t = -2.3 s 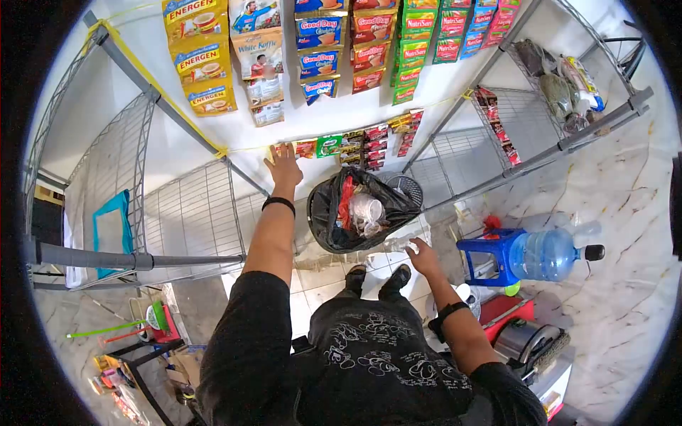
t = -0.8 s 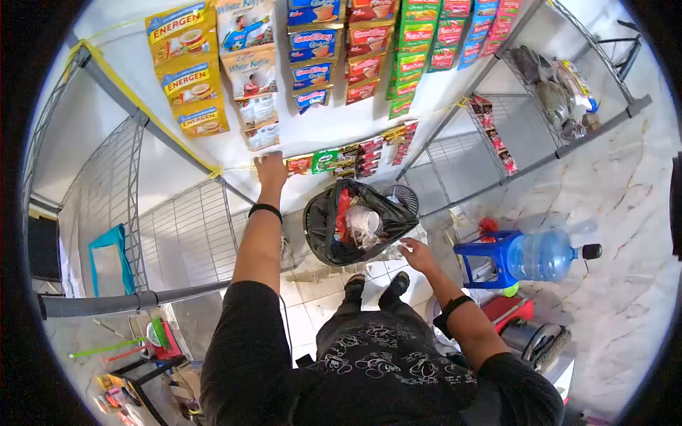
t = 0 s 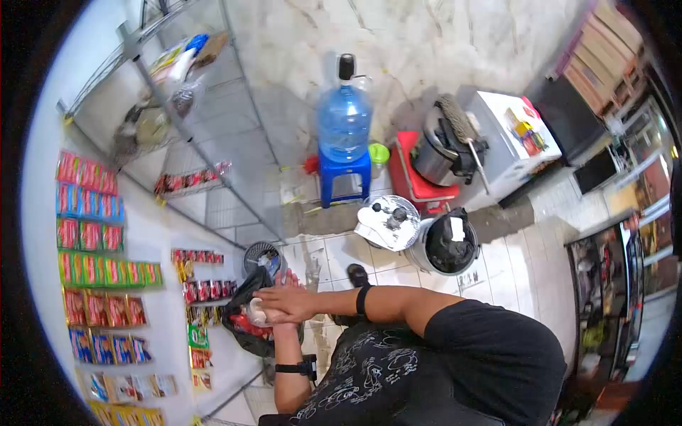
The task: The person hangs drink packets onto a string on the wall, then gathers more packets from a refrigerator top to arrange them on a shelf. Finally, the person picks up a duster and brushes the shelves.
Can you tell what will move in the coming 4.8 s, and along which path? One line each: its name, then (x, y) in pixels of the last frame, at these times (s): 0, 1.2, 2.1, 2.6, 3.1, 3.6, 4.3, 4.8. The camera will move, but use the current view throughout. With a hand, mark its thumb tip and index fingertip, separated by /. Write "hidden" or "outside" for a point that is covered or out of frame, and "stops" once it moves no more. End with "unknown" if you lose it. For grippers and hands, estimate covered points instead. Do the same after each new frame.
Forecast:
orange NutriSari sachets: hidden (529, 112) (529, 112) (529, 112) (527, 112) (545, 101) (567, 244) (531, 332)
left hand: (260, 292)/(277, 272) (554, 206)/(552, 206) (536, 157)/(524, 146) (547, 154)/(535, 146) (547, 154)/(542, 151) (557, 146)/(552, 143) (572, 252)/(559, 245) (528, 326)/(517, 328)
right hand: (275, 322)/(256, 303) (542, 236)/(541, 232) (542, 154)/(538, 132) (549, 148)/(538, 130) (530, 117)/(527, 110) (552, 99)/(549, 96) (572, 232)/(572, 232) (544, 309)/(537, 313)

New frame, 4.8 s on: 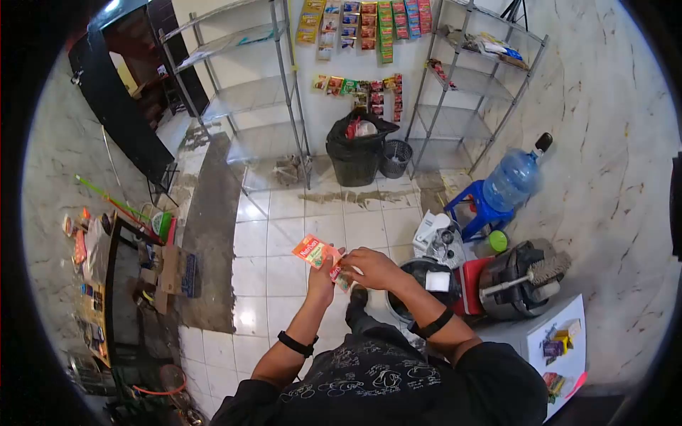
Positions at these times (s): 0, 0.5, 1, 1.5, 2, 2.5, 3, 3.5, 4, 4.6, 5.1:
orange NutriSari sachets: (320, 256) (349, 155) (361, 101) (374, 77) (385, 75) (386, 74) (391, 72) (396, 71) (394, 68) (397, 60) (418, 40)
left hand: (329, 256)/(332, 246) (351, 154)/(355, 156) (362, 102)/(365, 101) (370, 80)/(361, 80) (386, 78)/(383, 79) (386, 71)/(385, 73) (380, 70)/(389, 76) (389, 69)/(399, 74) (388, 69)/(388, 72) (397, 57)/(393, 57) (411, 12)/(410, 8)
right hand: (345, 275)/(344, 266) (361, 157)/(358, 142) (368, 102)/(367, 95) (381, 77)/(378, 72) (390, 69)/(386, 65) (391, 73)/(390, 72) (397, 69)/(394, 66) (401, 69)/(397, 64) (403, 66)/(399, 57) (404, 62)/(400, 57) (421, 37)/(421, 33)

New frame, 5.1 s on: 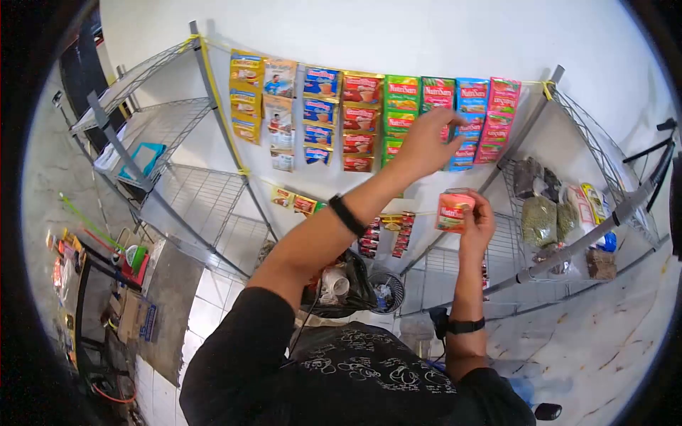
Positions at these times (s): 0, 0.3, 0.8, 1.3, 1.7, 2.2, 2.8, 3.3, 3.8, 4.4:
orange NutriSari sachets: (454, 212) (464, 226) (445, 217) (435, 219) (428, 220) (396, 211) (386, 209) (368, 175) (360, 145) (345, 139)
blue Good Day sachet strip: (319, 115) (319, 115) (315, 125) (313, 118) (314, 116) (314, 116) (314, 116) (301, 111) (297, 112) (287, 123)
red Good Day sachet strip: (360, 121) (360, 121) (360, 121) (360, 121) (360, 121) (360, 121) (360, 121) (360, 121) (356, 115) (328, 115)
White Koffie sachet strip: (279, 115) (279, 115) (279, 115) (279, 115) (274, 121) (270, 116) (272, 116) (266, 112) (266, 93) (266, 93)
left hand: (463, 140)/(462, 123) (416, 85)/(417, 73) (336, 77)/(340, 70) (327, 73)/(327, 68) (301, 67)/(298, 65) (280, 63)/(279, 61) (296, 64)/(297, 64) (292, 64)/(291, 63) (288, 67)/(301, 63) (325, 77)/(331, 67)
right hand: (464, 205)/(467, 194) (476, 220)/(480, 207) (455, 213)/(459, 199) (445, 212)/(449, 198) (438, 213)/(443, 199) (405, 203)/(408, 188) (395, 202)/(399, 188) (384, 159)/(383, 145) (361, 117)/(381, 96) (339, 107)/(360, 88)

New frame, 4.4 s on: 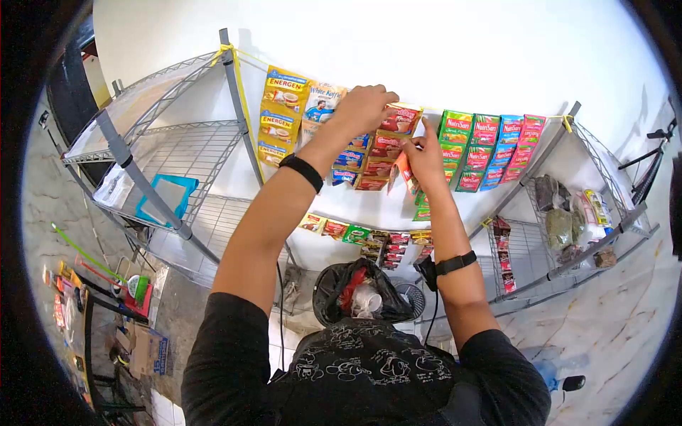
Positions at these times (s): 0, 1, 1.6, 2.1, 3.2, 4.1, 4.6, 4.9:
orange NutriSari sachets: (404, 170) (441, 112) (429, 123) stops
left hand: (391, 110)/(394, 100) (374, 106)/(372, 103) (377, 103)/(374, 101) (374, 103)/(374, 98) (408, 266)/(433, 268) (336, 397)/(342, 376) outside outside
right hand: (404, 142)/(420, 121) (461, 101)/(461, 88) (449, 122)/(444, 106) (447, 130)/(450, 112) (412, 296)/(414, 268) outside/(344, 412) outside outside

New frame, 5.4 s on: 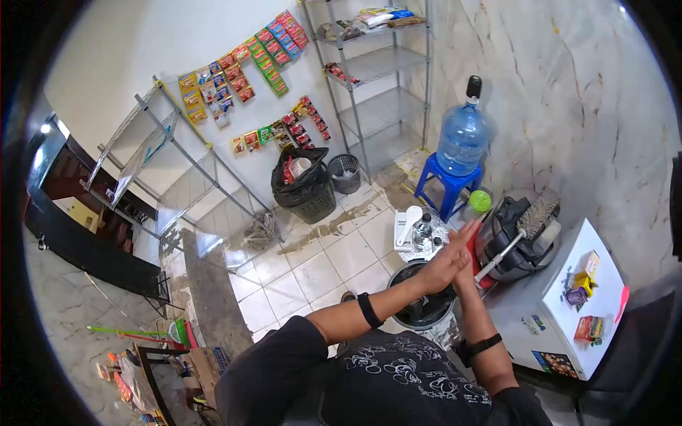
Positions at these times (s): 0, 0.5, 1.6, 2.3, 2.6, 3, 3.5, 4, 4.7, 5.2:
bundle of assorted packets: (589, 330) (589, 330) (589, 330) (594, 328) (592, 326) (589, 325) (540, 319) (466, 325) (303, 317) (201, 261)
left hand: (467, 253)/(473, 224) (444, 253)/(448, 248) (540, 309)/(542, 313) (585, 345)/(602, 309) (591, 341)/(598, 309) (587, 343)/(595, 310) (541, 345)/(544, 309) (467, 356)/(458, 318) (313, 337)/(279, 316) (203, 280)/(183, 262)
right hand: (447, 248)/(449, 235) (461, 263)/(462, 243) (569, 339)/(583, 344) (593, 345)/(612, 323) (588, 342)/(605, 322) (585, 343)/(599, 320) (545, 343)/(560, 312) (472, 354)/(485, 318) (313, 335)/(291, 304) (204, 275)/(188, 252)

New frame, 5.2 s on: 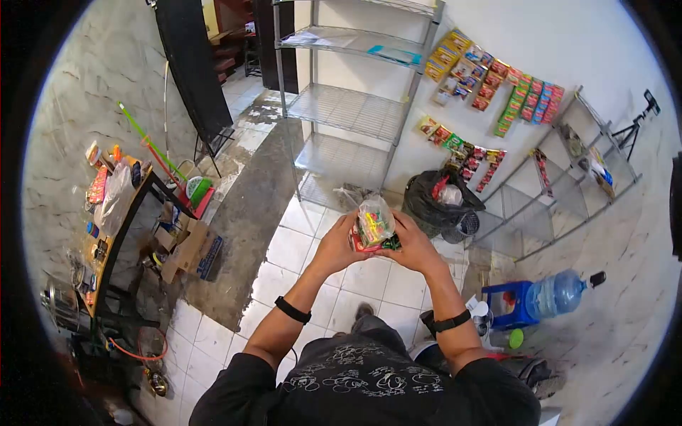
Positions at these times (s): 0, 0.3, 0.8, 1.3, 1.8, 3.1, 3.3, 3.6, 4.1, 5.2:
bundle of assorted packets: (374, 226) (359, 160) (354, 116) (379, 141) (456, 177) (574, 197) (576, 193) (568, 191) (566, 188) (564, 187)
left hand: (373, 255)/(359, 210) (360, 177)/(345, 144) (350, 125)/(344, 101) (367, 146)/(377, 127) (447, 181)/(456, 164) (575, 202)/(576, 184) (576, 198)/(577, 181) (569, 196)/(567, 179) (569, 193)/(567, 179) (570, 192)/(564, 173)
right hand: (380, 253)/(386, 214) (369, 174)/(371, 147) (360, 122)/(362, 107) (370, 140)/(389, 131) (453, 182)/(466, 172) (581, 203)/(582, 197) (582, 200)/(583, 193) (578, 199)/(579, 192) (574, 202)/(575, 196) (574, 195)/(578, 195)

